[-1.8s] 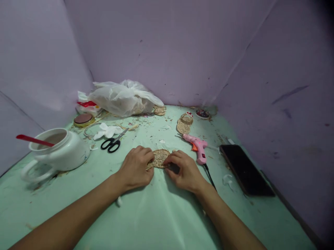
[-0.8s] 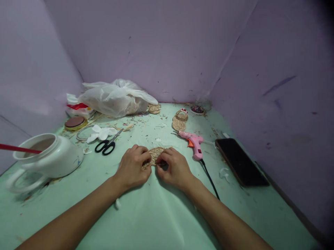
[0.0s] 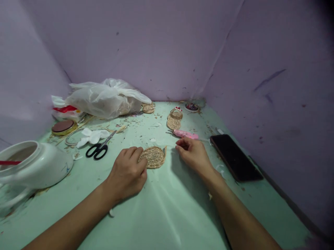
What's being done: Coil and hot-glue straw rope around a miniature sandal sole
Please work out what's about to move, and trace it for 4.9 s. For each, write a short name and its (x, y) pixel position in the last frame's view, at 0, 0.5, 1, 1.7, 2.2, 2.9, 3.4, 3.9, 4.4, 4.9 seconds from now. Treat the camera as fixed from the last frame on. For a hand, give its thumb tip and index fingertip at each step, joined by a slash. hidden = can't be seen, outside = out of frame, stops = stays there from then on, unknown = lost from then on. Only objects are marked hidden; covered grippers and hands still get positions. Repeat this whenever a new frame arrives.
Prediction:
woven straw sandal sole: (149, 158) (147, 153) (142, 149) (135, 147) (133, 147) (134, 148) (148, 159) (145, 157) (139, 153) (139, 154)
pink hot glue gun: (188, 136) (188, 136) (188, 136) (193, 131) (200, 145) (194, 153) (189, 141) (180, 150) (205, 139) (197, 152)
left hand: (143, 166)/(144, 166) (140, 162)/(142, 159) (132, 161)/(135, 158) (125, 157)/(128, 155) (124, 157)/(126, 154) (125, 158)/(127, 154) (136, 167)/(141, 165) (133, 164)/(138, 161) (129, 162)/(132, 160) (128, 163)/(131, 161)
right hand: (177, 147)/(176, 146) (159, 157)/(158, 152) (168, 152)/(166, 143) (187, 142)/(188, 141) (194, 161)/(191, 162) (190, 164)/(186, 162) (182, 155)/(178, 149) (181, 159)/(173, 161) (204, 149)/(195, 152) (200, 163)/(193, 170)

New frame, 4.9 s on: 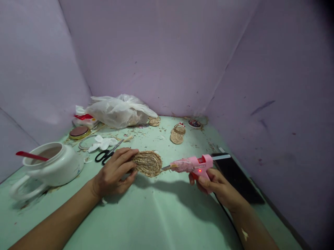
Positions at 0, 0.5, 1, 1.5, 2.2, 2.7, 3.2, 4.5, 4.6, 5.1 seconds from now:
woven straw sandal sole: (144, 163) (144, 163) (145, 163) (145, 165) (147, 167) (148, 169) (148, 168) (138, 169) stops
pink hot glue gun: (196, 167) (197, 167) (198, 165) (199, 164) (199, 164) (199, 164) (199, 165) (187, 161) stops
left hand: (133, 170)/(137, 168) (134, 170)/(137, 168) (134, 171)/(138, 169) (134, 171)/(138, 169) (136, 173)/(140, 171) (137, 175)/(142, 173) (137, 174)/(141, 173) (149, 180)/(145, 186) stops
right hand: (198, 177)/(193, 184) (199, 178)/(197, 187) (199, 175)/(202, 188) (199, 175)/(203, 187) (199, 175)/(203, 186) (199, 174)/(199, 184) (199, 174)/(203, 186) (162, 178)/(158, 181) (163, 178)/(159, 181) (165, 174)/(159, 177)

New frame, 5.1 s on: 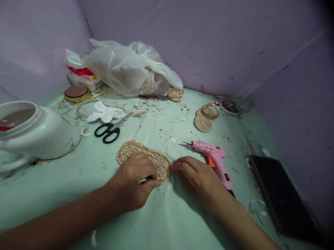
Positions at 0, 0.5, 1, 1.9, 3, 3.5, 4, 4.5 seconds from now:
woven straw sandal sole: (146, 158) (146, 157) (147, 157) (147, 157) (149, 162) (143, 164) (146, 164) (147, 164)
left hand: (161, 178)/(155, 184) (159, 179)/(154, 183) (159, 181)/(153, 185) (159, 182)/(154, 185) (154, 179)/(154, 180) (133, 165)/(143, 151) (136, 173)/(144, 162) (136, 170)/(144, 164)
right hand: (183, 171)/(173, 172) (177, 167)/(176, 169) (177, 172)/(170, 170) (176, 171)/(168, 170) (169, 179)/(169, 169) (154, 186)/(169, 167) (157, 179)/(165, 161) (158, 178)/(164, 161)

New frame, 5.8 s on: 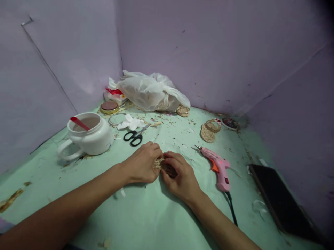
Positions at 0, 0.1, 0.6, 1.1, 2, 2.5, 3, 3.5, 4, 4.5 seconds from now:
woven straw sandal sole: (159, 164) (158, 163) (168, 164) (169, 164) (181, 170) (186, 154) (169, 151) (173, 153) (174, 156) (163, 140)
left hand: (158, 167)/(162, 163) (158, 167)/(161, 166) (158, 169)/(159, 166) (158, 167)/(163, 164) (163, 162)/(187, 158) (182, 166)/(180, 159) (168, 157)/(170, 154) (174, 164)/(175, 157) (172, 162)/(173, 158) (163, 149)/(164, 145)
right hand: (165, 171)/(161, 163) (163, 170)/(158, 163) (222, 146)/(222, 144) (189, 165)/(186, 161) (184, 177)/(188, 158) (190, 169)/(187, 162) (190, 176)/(191, 169) (186, 177)/(185, 181) (203, 160)/(202, 165) (211, 170)/(221, 174)

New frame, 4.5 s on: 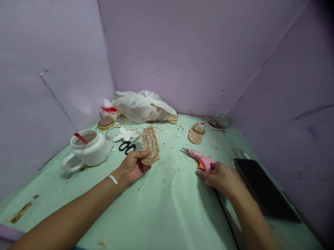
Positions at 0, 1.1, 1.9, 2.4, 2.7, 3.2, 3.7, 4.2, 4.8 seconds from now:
woven straw sandal sole: (151, 145) (152, 147) (152, 146) (152, 147) (152, 147) (152, 146) (152, 147) (147, 144) (161, 157)
pink hot glue gun: (202, 160) (196, 170) (197, 171) (196, 172) (197, 171) (196, 172) (206, 161) (205, 156) (209, 156)
left hand: (151, 153)/(151, 150) (153, 154)/(154, 149) (153, 154)/(154, 149) (153, 154)/(154, 150) (153, 154)/(154, 150) (153, 154)/(153, 150) (153, 153)/(152, 151) (152, 150)/(150, 150) (167, 178)/(168, 176)
right hand: (198, 168)/(208, 171) (195, 184)/(189, 184) (195, 184)/(191, 186) (194, 184)/(191, 184) (196, 183)/(193, 184) (196, 184)/(193, 185) (202, 172)/(199, 173) (199, 161)/(201, 160) (179, 159)/(179, 158)

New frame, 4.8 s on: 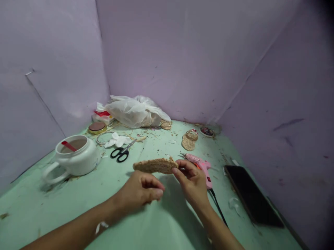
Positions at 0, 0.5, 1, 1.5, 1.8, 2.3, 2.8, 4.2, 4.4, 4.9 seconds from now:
woven straw sandal sole: (156, 165) (180, 173) (178, 186) (177, 189) (178, 190) (178, 187) (180, 185) (174, 187) (172, 190) (174, 184)
short straw piece: (141, 139) (141, 139) (144, 138) (172, 139) (175, 149) (180, 156) (184, 160) (179, 166) (180, 167) (176, 160)
left hand: (162, 188)/(162, 187) (139, 160)/(142, 155) (145, 132)/(142, 128) (173, 143)/(173, 147) (177, 152)/(178, 158) (180, 157)/(183, 163) (182, 157)/(185, 160) (177, 163)/(178, 161) (178, 166)/(179, 171) (173, 156)/(171, 157)
right hand: (174, 167)/(173, 167) (197, 163)/(194, 155) (188, 161)/(186, 157) (186, 163)/(181, 162) (186, 163)/(182, 161) (188, 161)/(184, 160) (190, 161)/(188, 160) (183, 167)/(181, 166) (181, 167)/(180, 163) (177, 165)/(173, 166)

